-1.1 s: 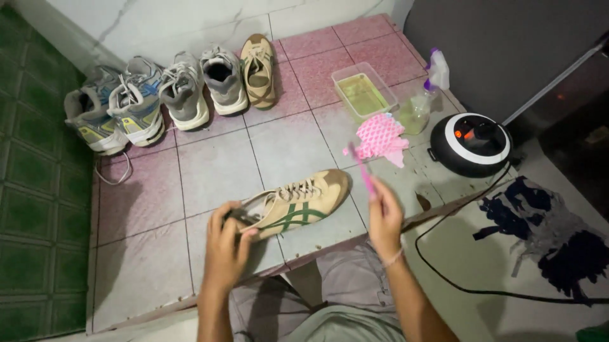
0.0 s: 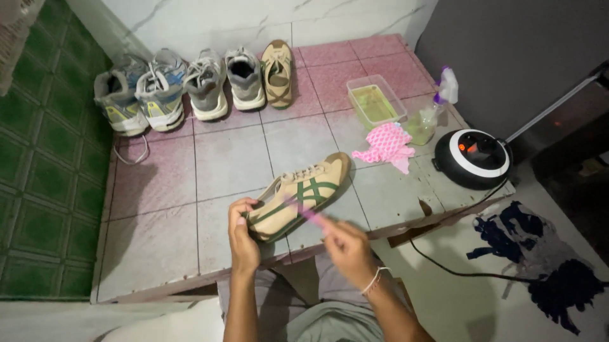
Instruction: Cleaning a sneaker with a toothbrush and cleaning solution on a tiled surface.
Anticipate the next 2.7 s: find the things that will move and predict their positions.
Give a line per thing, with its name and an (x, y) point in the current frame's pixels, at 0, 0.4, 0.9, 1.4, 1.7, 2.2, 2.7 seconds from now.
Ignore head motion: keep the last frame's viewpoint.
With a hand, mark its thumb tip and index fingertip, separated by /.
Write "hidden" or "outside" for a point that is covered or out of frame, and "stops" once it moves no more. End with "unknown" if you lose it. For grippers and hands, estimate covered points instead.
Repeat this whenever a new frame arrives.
beige sneaker with green stripes: (297, 199) (299, 201) (309, 206) (311, 200) (310, 203) (290, 193) (299, 197)
pink toothbrush: (311, 217) (349, 194) (387, 128) (383, 128) (384, 128) (357, 172) (355, 207)
left hand: (240, 218)/(254, 215) (245, 220)/(256, 217) (249, 224)/(262, 228) (273, 238)/(262, 228) (290, 234)/(261, 228) (252, 202)/(239, 211) (260, 208)/(246, 216)
right hand: (325, 235)/(318, 219) (359, 209)/(355, 193) (390, 143)/(388, 125) (386, 145)/(385, 128) (386, 146)/(387, 127) (365, 188)/(359, 170) (369, 220)/(361, 201)

